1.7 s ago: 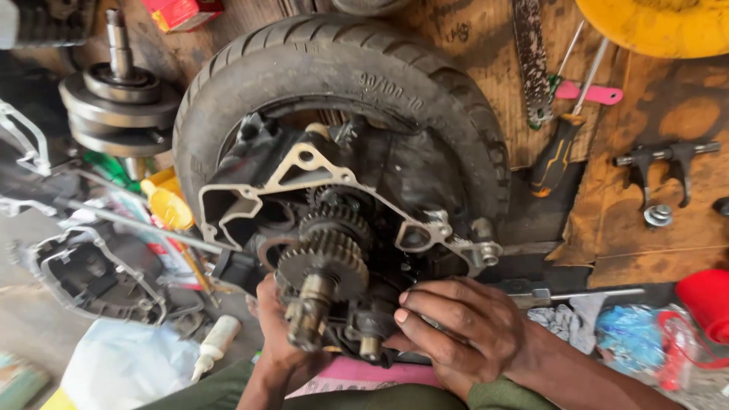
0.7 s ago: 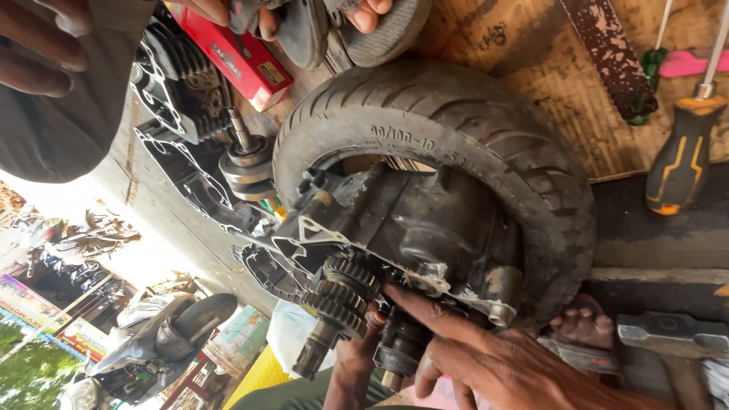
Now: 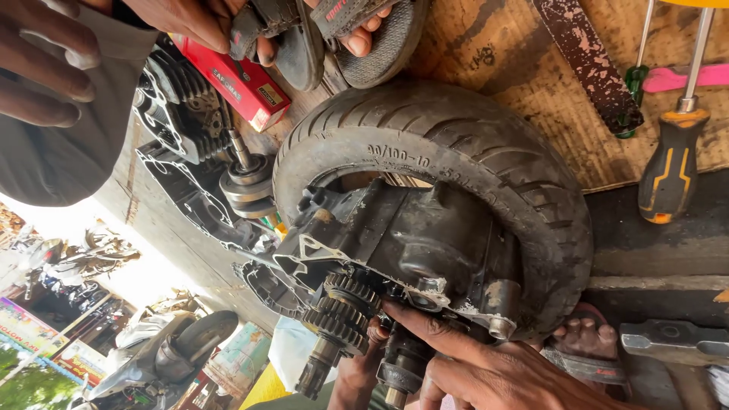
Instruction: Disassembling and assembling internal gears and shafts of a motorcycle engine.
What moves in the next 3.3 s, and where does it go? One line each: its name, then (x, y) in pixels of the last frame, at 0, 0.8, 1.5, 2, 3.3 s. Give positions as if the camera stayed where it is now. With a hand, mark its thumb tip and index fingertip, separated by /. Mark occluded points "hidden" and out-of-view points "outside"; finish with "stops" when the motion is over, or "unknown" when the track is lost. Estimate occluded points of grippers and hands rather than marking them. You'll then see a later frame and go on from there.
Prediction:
short steel shift fork rod: hidden (367, 331) (371, 347) (356, 352) (354, 350)
dark grooved gear shift drum: (406, 359) (406, 359) outside outside outside
left hand: (399, 397)/(388, 374) (389, 349)/(396, 332) (368, 373)/(384, 360) (347, 373)/(365, 352) (346, 370)/(362, 352)
right hand: (437, 407)/(453, 405) outside outside outside outside

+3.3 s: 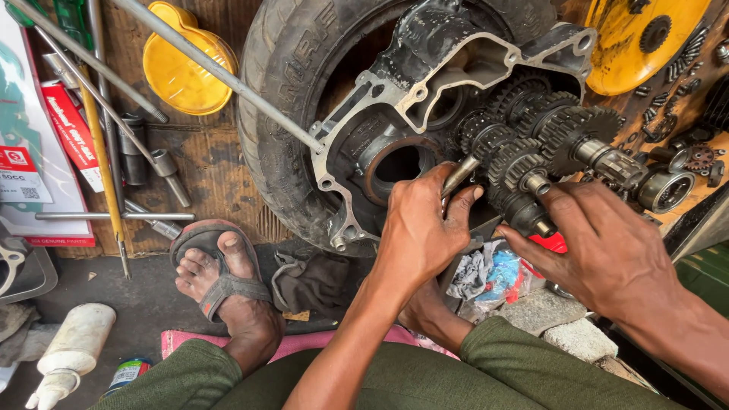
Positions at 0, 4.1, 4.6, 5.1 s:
short steel shift fork rod: (458, 178) hidden (460, 184) (456, 130)
dark grooved gear shift drum: (523, 212) hidden hidden (543, 167)

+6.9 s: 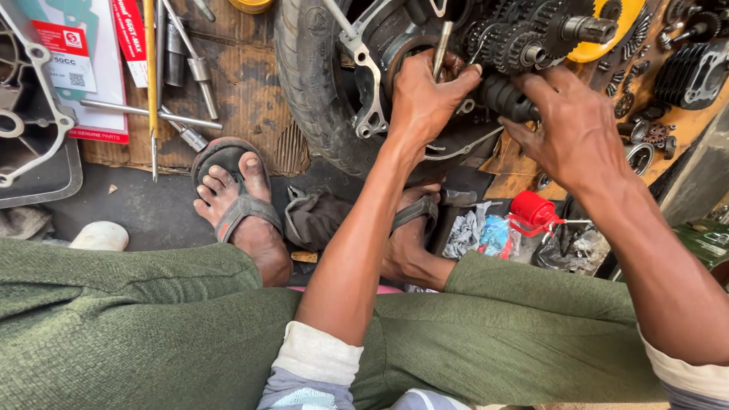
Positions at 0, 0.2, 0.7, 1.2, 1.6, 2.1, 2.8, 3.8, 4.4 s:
steel-headed hammer: (453, 207) (453, 207) (456, 205) (598, 158) (569, 147) (612, 154) (497, 199) (492, 206) (553, 157)
short steel shift fork rod: (441, 51) (433, 50) (431, 54) (437, 51) (444, 50) (451, 54) (446, 56) (439, 56) (494, 105)
left hand: (479, 68)/(458, 76) (472, 69)/(450, 79) (468, 64)/(451, 75) (473, 63)/(454, 75) (477, 62)/(456, 75) (476, 62)/(455, 72) (472, 67)/(452, 76) (466, 69)/(446, 77) (516, 109)/(510, 69)
right hand: (510, 126)/(518, 81) (512, 151)/(529, 117) (449, 205)/(461, 210) (605, 155)/(563, 162) (582, 136)/(542, 153) (630, 148)/(567, 157) (540, 162)/(521, 155) (545, 170)/(525, 163) (550, 146)/(557, 142)

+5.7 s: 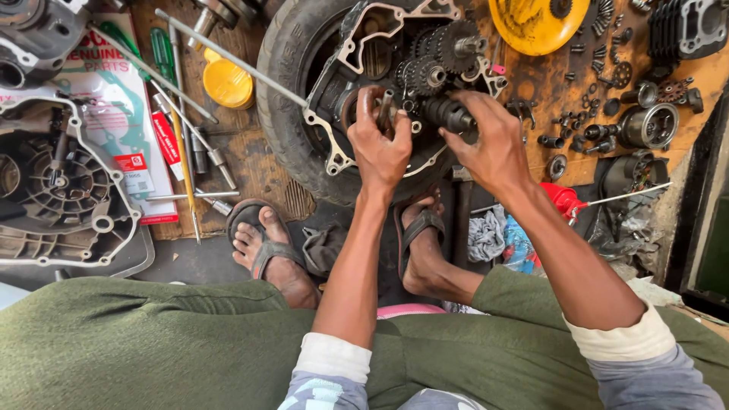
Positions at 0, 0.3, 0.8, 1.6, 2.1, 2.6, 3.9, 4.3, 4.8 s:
steel-headed hammer: (462, 199) (462, 199) (462, 199) (462, 199) (462, 199) (462, 199) (535, 165) (508, 158) (514, 150)
left hand: (397, 111)/(385, 93) (398, 111)/(388, 95) (398, 114)/(391, 100) (392, 110)/(387, 102) (392, 109)/(387, 102) (393, 111)/(388, 104) (417, 104)/(389, 100) (397, 104)/(385, 101) (394, 107)/(383, 93)
right hand: (443, 132)/(456, 95) (448, 132)/(457, 92) (441, 131)/(458, 93) (449, 143)/(468, 102) (475, 131)/(442, 102) (445, 133)/(475, 96) (532, 155)/(517, 179) (494, 153)/(494, 179) (504, 146)/(491, 167)

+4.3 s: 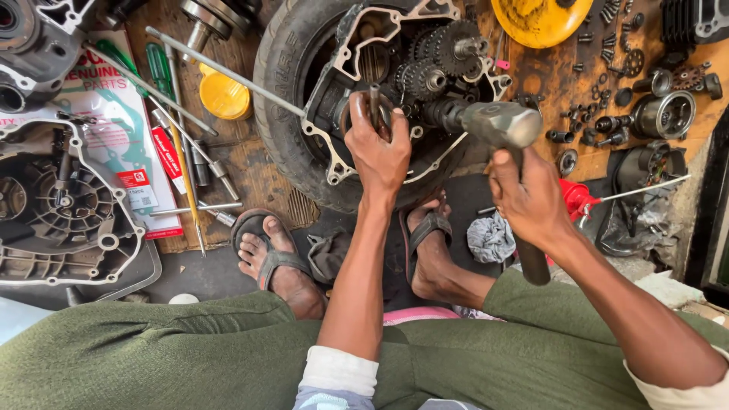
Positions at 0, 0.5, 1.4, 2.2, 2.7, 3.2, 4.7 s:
steel-headed hammer: (510, 157) (515, 150) (514, 156) (494, 137) (529, 132) (497, 194) (477, 210)
short steel shift fork rod: (375, 107) (375, 100) (370, 98) (377, 96) (396, 95) (404, 103) (408, 94)
left hand: (393, 107)/(380, 103) (390, 109)/(378, 96) (377, 102)/(368, 87) (383, 99)/(369, 78) (400, 104)/(397, 96) (420, 111)/(408, 105) (418, 96)/(415, 99)
right hand: (495, 154)/(497, 179) (506, 147)/(493, 167) (538, 148)/(513, 165) (518, 131)/(499, 156) (541, 130)/(527, 146) (491, 185)/(502, 184) (448, 121)/(462, 92)

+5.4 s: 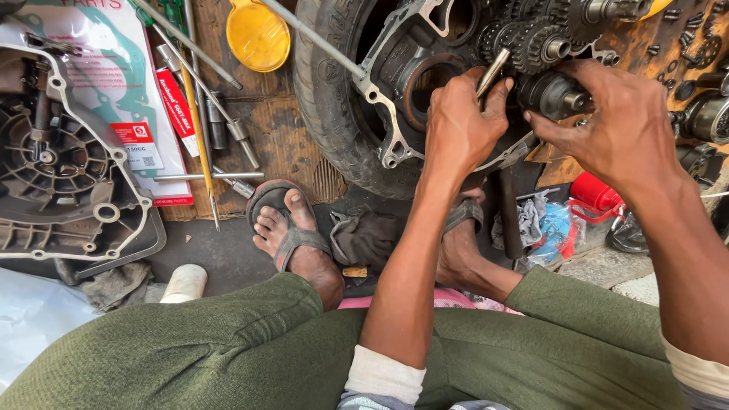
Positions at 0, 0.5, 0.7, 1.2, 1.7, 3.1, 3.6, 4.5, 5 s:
short steel shift fork rod: (492, 73) (493, 74) (493, 75) (494, 72) (475, 71) (545, 128) (580, 134) (578, 80) (564, 76)
dark grooved gear shift drum: (554, 96) (559, 98) (557, 97) (557, 95) (555, 98) (653, 43) stops
left hand: (507, 80)/(494, 89) (512, 83)/(498, 84) (516, 83)/(499, 78) (515, 79)/(496, 76) (511, 79)/(487, 88) (554, 139)/(551, 125) (539, 154)/(566, 116) (509, 108)/(498, 70) (512, 98)/(504, 58)
right hand: (534, 122)/(558, 70) (534, 118)/(569, 71) (532, 115)/(567, 72) (548, 123)/(574, 65) (543, 130)/(575, 67) (581, 156)/(595, 134) (610, 145)/(610, 116) (601, 116)/(601, 81) (598, 121)/(582, 78)

